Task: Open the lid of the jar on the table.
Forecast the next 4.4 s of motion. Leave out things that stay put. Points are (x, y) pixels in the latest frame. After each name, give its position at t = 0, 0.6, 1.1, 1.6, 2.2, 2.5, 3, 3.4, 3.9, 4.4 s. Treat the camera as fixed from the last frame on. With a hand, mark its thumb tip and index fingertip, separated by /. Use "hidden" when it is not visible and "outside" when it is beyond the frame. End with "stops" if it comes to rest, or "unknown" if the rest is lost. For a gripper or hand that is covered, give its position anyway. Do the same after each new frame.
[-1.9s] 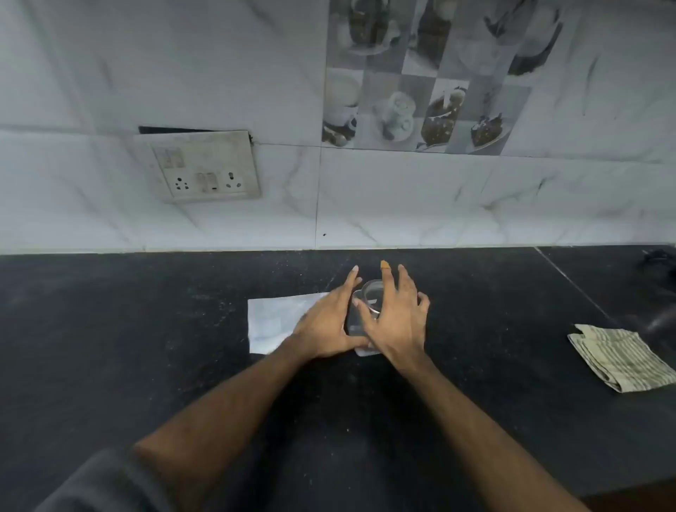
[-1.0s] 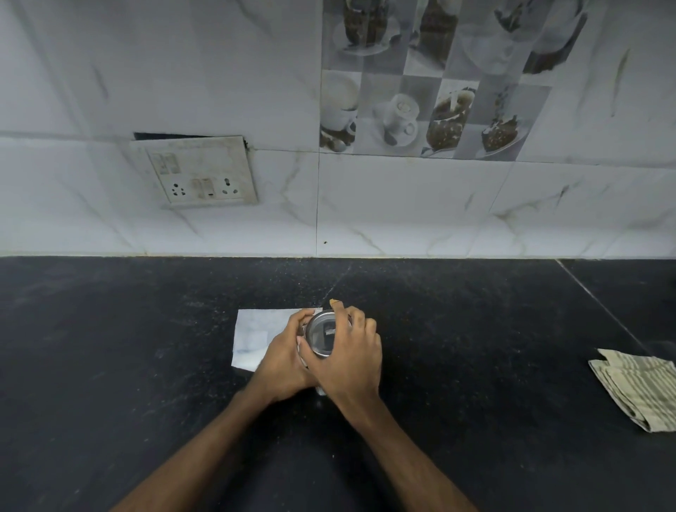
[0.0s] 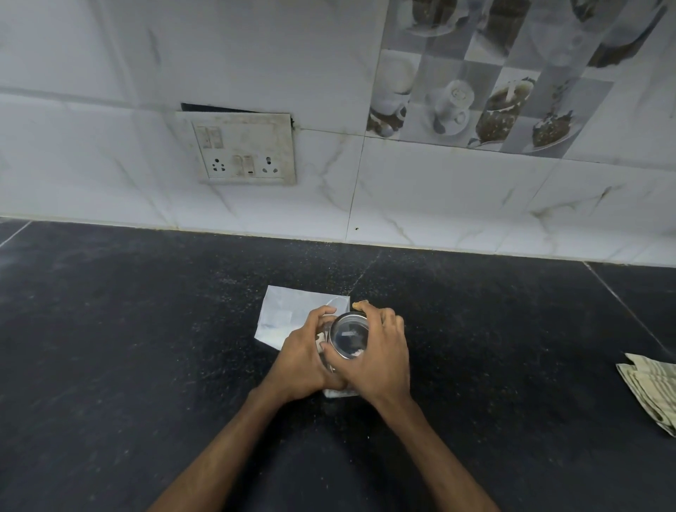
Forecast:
round metal jar lid: (351, 335) (341, 339) (335, 340) stops
right hand: (324, 342)/(357, 302) (313, 365)/(339, 313) (314, 366)/(332, 298) (316, 364)/(323, 308) (307, 365)/(322, 307) (312, 361)/(329, 298) (324, 369)/(321, 301) (317, 372)/(326, 294) (321, 370)/(320, 307) (315, 364)/(319, 291)

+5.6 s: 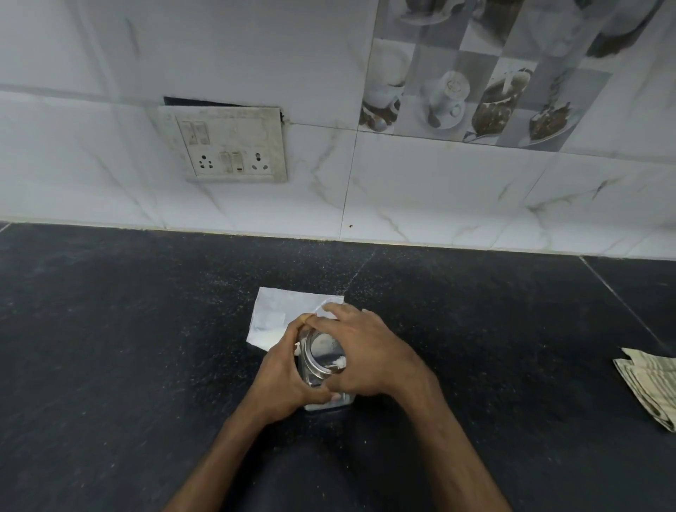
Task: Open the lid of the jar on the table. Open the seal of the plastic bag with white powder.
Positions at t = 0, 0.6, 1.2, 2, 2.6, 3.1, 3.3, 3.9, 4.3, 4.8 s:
round metal jar lid: (325, 349) (326, 348) (326, 349) (326, 344) (324, 349) (327, 349) (325, 347) (396, 335) (395, 345) (394, 348)
left hand: (340, 398)/(321, 315) (340, 398)/(320, 315) (339, 398)/(319, 314) (338, 398)/(320, 316) (341, 397)/(322, 315) (341, 398)/(320, 316) (339, 400)/(320, 317) (331, 374)/(305, 303) (269, 273)/(255, 289) (274, 274)/(259, 290)
right hand: (318, 377)/(306, 310) (324, 382)/(306, 314) (324, 376)/(306, 318) (311, 378)/(317, 298) (317, 381)/(302, 309) (330, 388)/(306, 316) (319, 379)/(312, 311) (377, 343)/(402, 330) (375, 369)/(402, 366) (329, 290)/(335, 296)

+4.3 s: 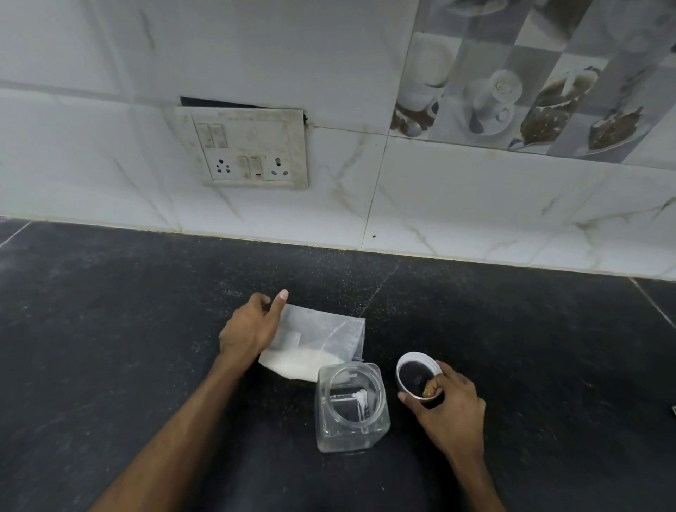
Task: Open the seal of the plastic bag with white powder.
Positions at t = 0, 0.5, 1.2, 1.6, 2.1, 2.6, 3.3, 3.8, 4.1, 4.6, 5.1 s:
zip bag of white powder: (314, 344) (309, 341) (316, 312) (315, 292) (303, 308) (317, 333) (317, 334) (314, 318) (301, 306) (323, 293) (383, 302)
left hand: (285, 291)/(270, 305) (291, 291)/(274, 306) (281, 272)/(280, 269) (312, 247)/(311, 235) (307, 232)/(304, 215) (321, 249)/(326, 236) (315, 257)/(319, 256) (299, 247)/(310, 240) (263, 236)/(269, 225) (267, 245)/(265, 236) (399, 244)/(390, 238)
right hand: (397, 403)/(428, 404) (350, 313)/(356, 318) (358, 309)/(377, 275) (394, 257)/(413, 232) (310, 245)/(316, 232) (330, 250)/(333, 244) (327, 258)/(327, 256) (323, 266)/(327, 258) (373, 269)/(395, 271) (360, 239)/(373, 235) (430, 283)/(467, 211)

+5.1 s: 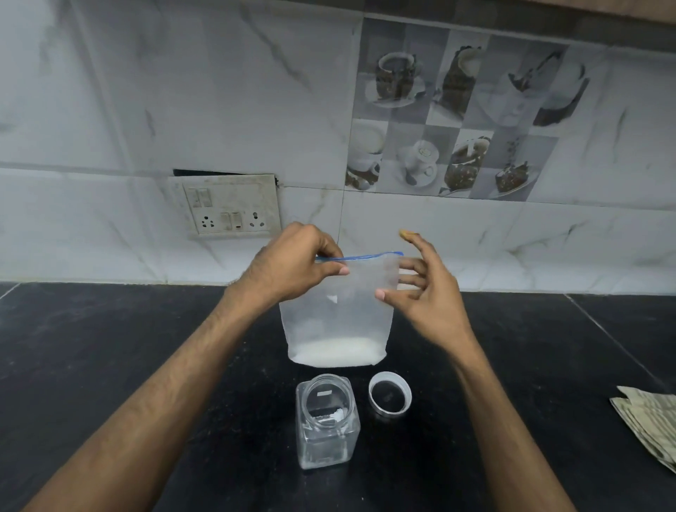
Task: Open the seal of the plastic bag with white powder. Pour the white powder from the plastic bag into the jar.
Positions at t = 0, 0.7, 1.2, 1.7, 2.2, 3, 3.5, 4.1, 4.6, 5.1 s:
zip bag of white powder: (338, 309) (314, 290) (311, 285) (317, 283) (316, 279) (319, 281) (346, 306) (354, 303) (395, 343) (388, 352)
left hand: (348, 267)/(342, 263) (301, 251)/(297, 249) (286, 257)/(283, 254) (292, 259)/(290, 257) (289, 255)/(288, 252) (285, 258)/(283, 254) (328, 271)/(327, 267) (318, 290)/(317, 286) (335, 353)/(338, 338) (323, 392)/(330, 359)
right hand: (375, 295)/(395, 239) (369, 305)/(370, 298) (371, 291)/(370, 286) (379, 288)/(380, 284) (376, 304)/(387, 279) (384, 290)/(392, 280) (379, 329)/(383, 323) (425, 306)/(414, 309) (469, 322)/(464, 319) (458, 323)/(464, 304)

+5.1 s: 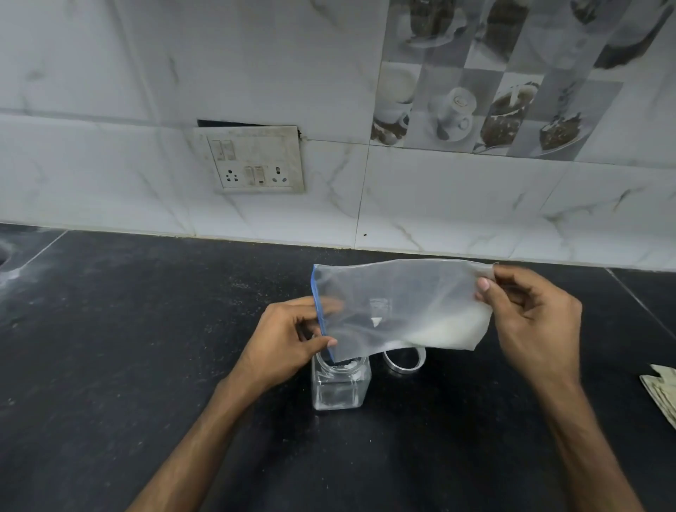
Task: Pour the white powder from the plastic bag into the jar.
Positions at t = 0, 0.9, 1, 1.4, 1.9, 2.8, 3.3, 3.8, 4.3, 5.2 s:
right hand: (478, 281)/(487, 261) (469, 303)/(477, 263) (468, 297)/(478, 260) (470, 285)/(484, 274) (476, 288)/(485, 266) (477, 288)/(487, 266) (477, 289)/(489, 268) (474, 292)/(482, 272) (476, 288)/(486, 266) (471, 287)/(481, 265)

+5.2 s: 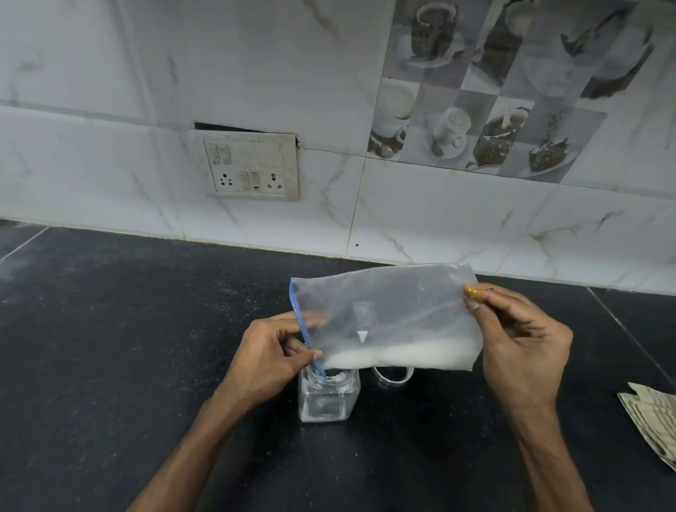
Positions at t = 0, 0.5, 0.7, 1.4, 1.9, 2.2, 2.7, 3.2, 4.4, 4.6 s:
right hand: (464, 303)/(474, 282) (467, 303)/(476, 282) (466, 305)/(475, 284) (467, 306)/(480, 285) (472, 305)/(485, 287) (475, 303)/(488, 287) (475, 305)/(489, 290) (474, 304)/(487, 291) (468, 305)/(480, 283) (465, 306)/(479, 285)

